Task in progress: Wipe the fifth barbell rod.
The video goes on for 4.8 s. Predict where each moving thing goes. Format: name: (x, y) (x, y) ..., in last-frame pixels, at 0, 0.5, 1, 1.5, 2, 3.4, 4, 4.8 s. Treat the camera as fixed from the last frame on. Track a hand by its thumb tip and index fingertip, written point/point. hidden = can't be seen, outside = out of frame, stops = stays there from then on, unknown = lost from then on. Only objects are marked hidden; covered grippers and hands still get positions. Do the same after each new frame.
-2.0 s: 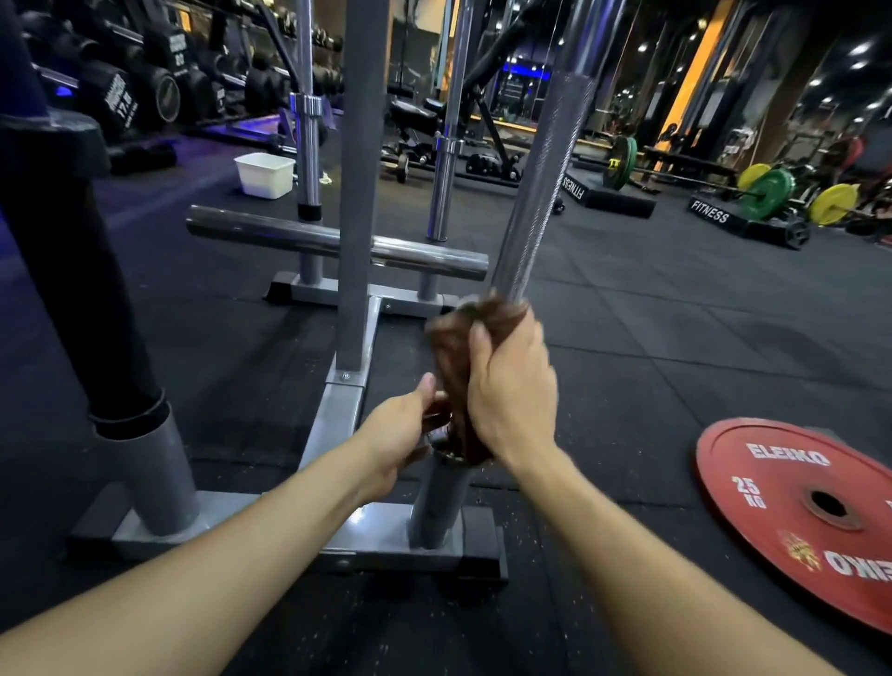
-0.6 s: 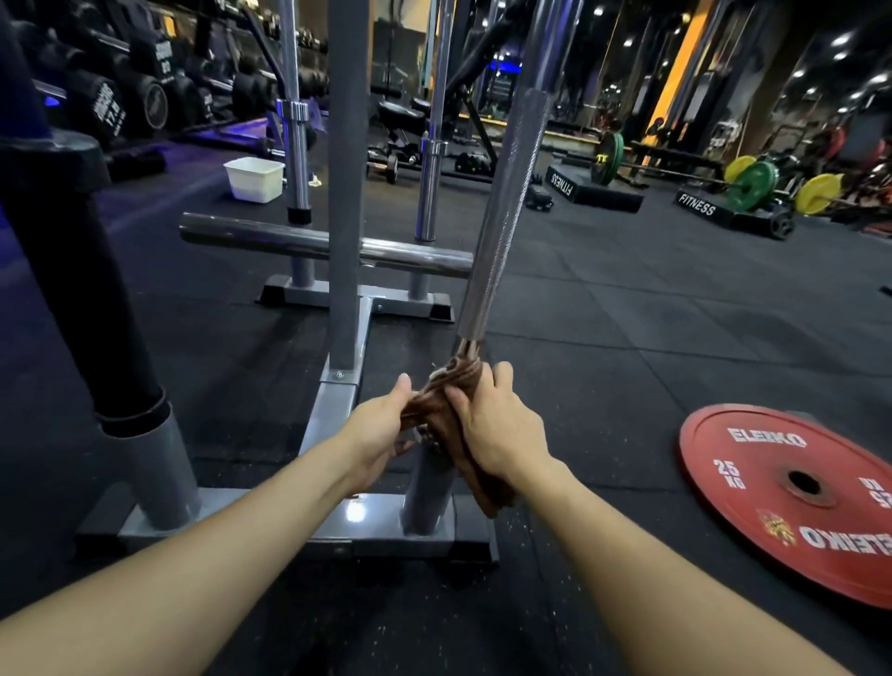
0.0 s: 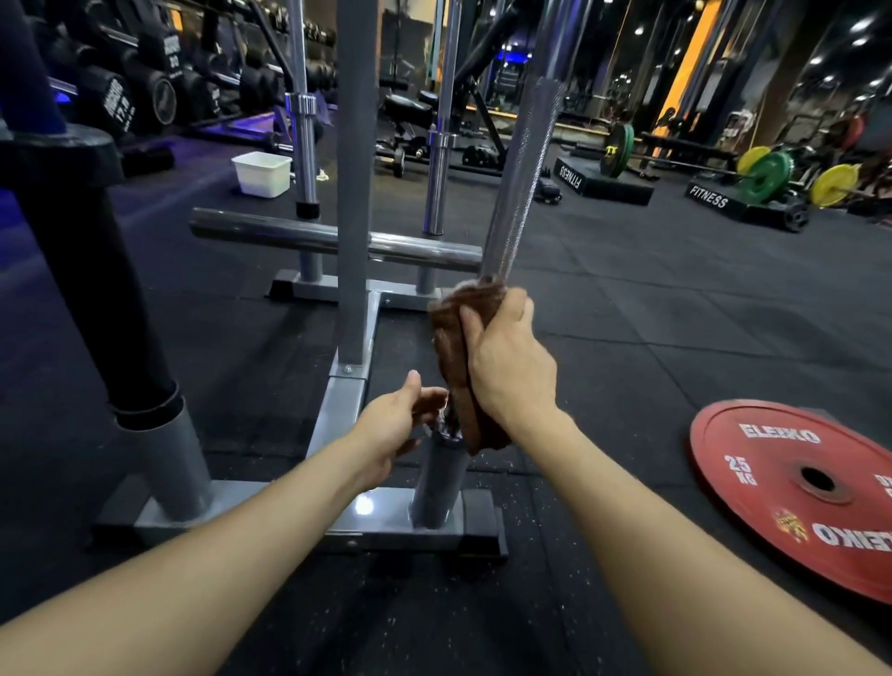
brown towel: (460, 360) (458, 413) (481, 441) (486, 452) (489, 440) (510, 453) (504, 493) (415, 443)
left hand: (414, 370)/(449, 390) (417, 372)/(449, 395) (424, 386)/(444, 400) (454, 436)/(440, 389) (454, 436)/(443, 386) (455, 439)/(436, 390) (440, 434)/(439, 408) (419, 390)/(394, 378)
right hand: (468, 307)/(495, 306) (455, 357)/(478, 354) (460, 403)/(486, 386) (482, 377)/(472, 366) (469, 376)/(452, 376) (479, 387)/(468, 388) (456, 440)/(448, 425) (474, 418)/(469, 388)

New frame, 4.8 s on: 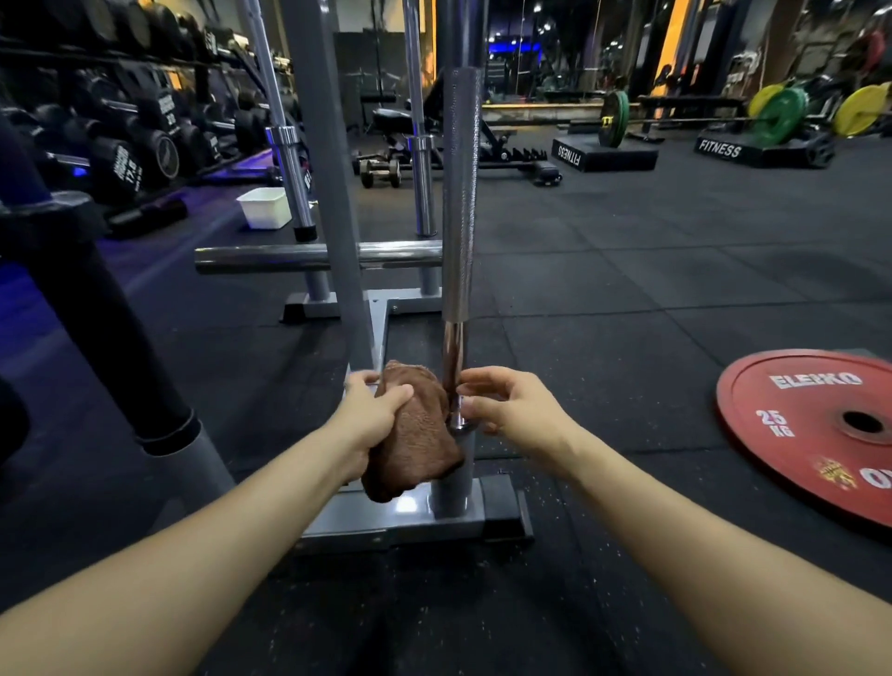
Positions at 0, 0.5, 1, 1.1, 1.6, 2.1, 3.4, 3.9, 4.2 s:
brown towel: (414, 435) (419, 443) (399, 431) (390, 436) (402, 443) (414, 464) (462, 489) (431, 502) (382, 467)
left hand: (409, 384)/(387, 377) (451, 416)/(442, 366) (440, 424)/(456, 386) (432, 429)/(447, 387) (437, 429)/(443, 385) (438, 458)/(459, 408) (476, 491)/(502, 451) (448, 486)/(458, 455) (402, 456)/(409, 413)
right hand: (461, 403)/(455, 375) (455, 427)/(465, 389) (457, 431)/(460, 387) (456, 430)/(459, 387) (457, 433)/(463, 390) (455, 432)/(461, 395) (495, 432)/(494, 390) (526, 433)/(513, 394) (510, 426)/(497, 392)

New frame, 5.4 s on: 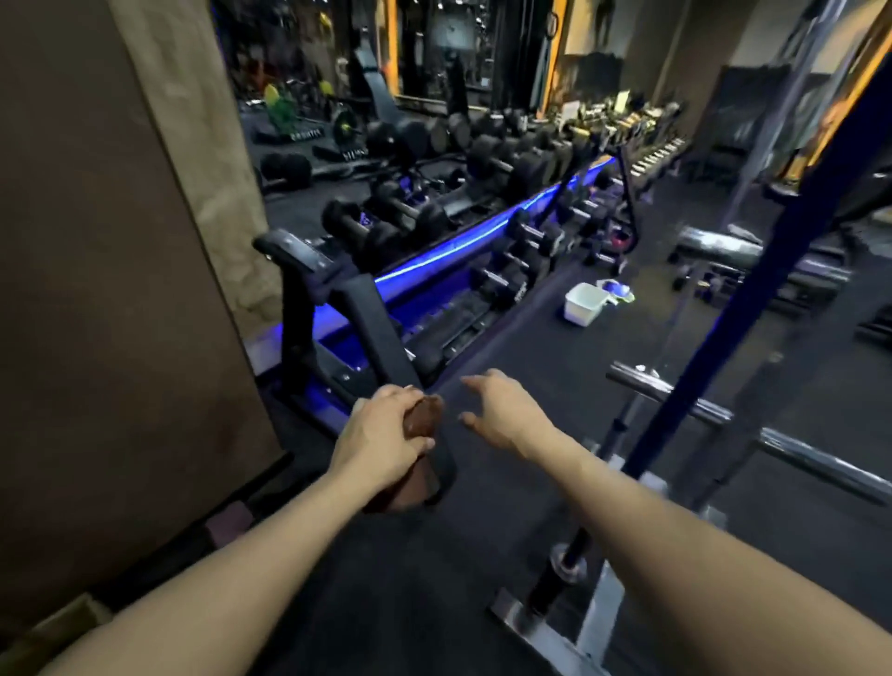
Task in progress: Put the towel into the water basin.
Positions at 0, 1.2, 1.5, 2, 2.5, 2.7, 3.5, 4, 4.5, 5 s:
brown towel: (414, 453) (433, 203) (457, 195) (531, 182) (579, 179) (590, 174) (616, 190) (638, 217) (616, 256) (592, 304)
left hand: (433, 444)/(424, 393) (445, 193)/(444, 175) (469, 185)/(468, 169) (540, 176)/(538, 168) (586, 173)/(583, 166) (597, 167)/(594, 164) (615, 182)/(602, 183) (631, 214)/(623, 220) (613, 254)/(608, 264) (588, 303)/(586, 308)
right hand: (460, 417)/(460, 380) (469, 188)/(471, 182) (489, 185)/(490, 181) (558, 178)/(557, 180) (601, 173)/(602, 171) (610, 167)/(610, 163) (613, 183)/(613, 189) (645, 215)/(643, 213) (616, 251)/(611, 251) (590, 300)/(586, 302)

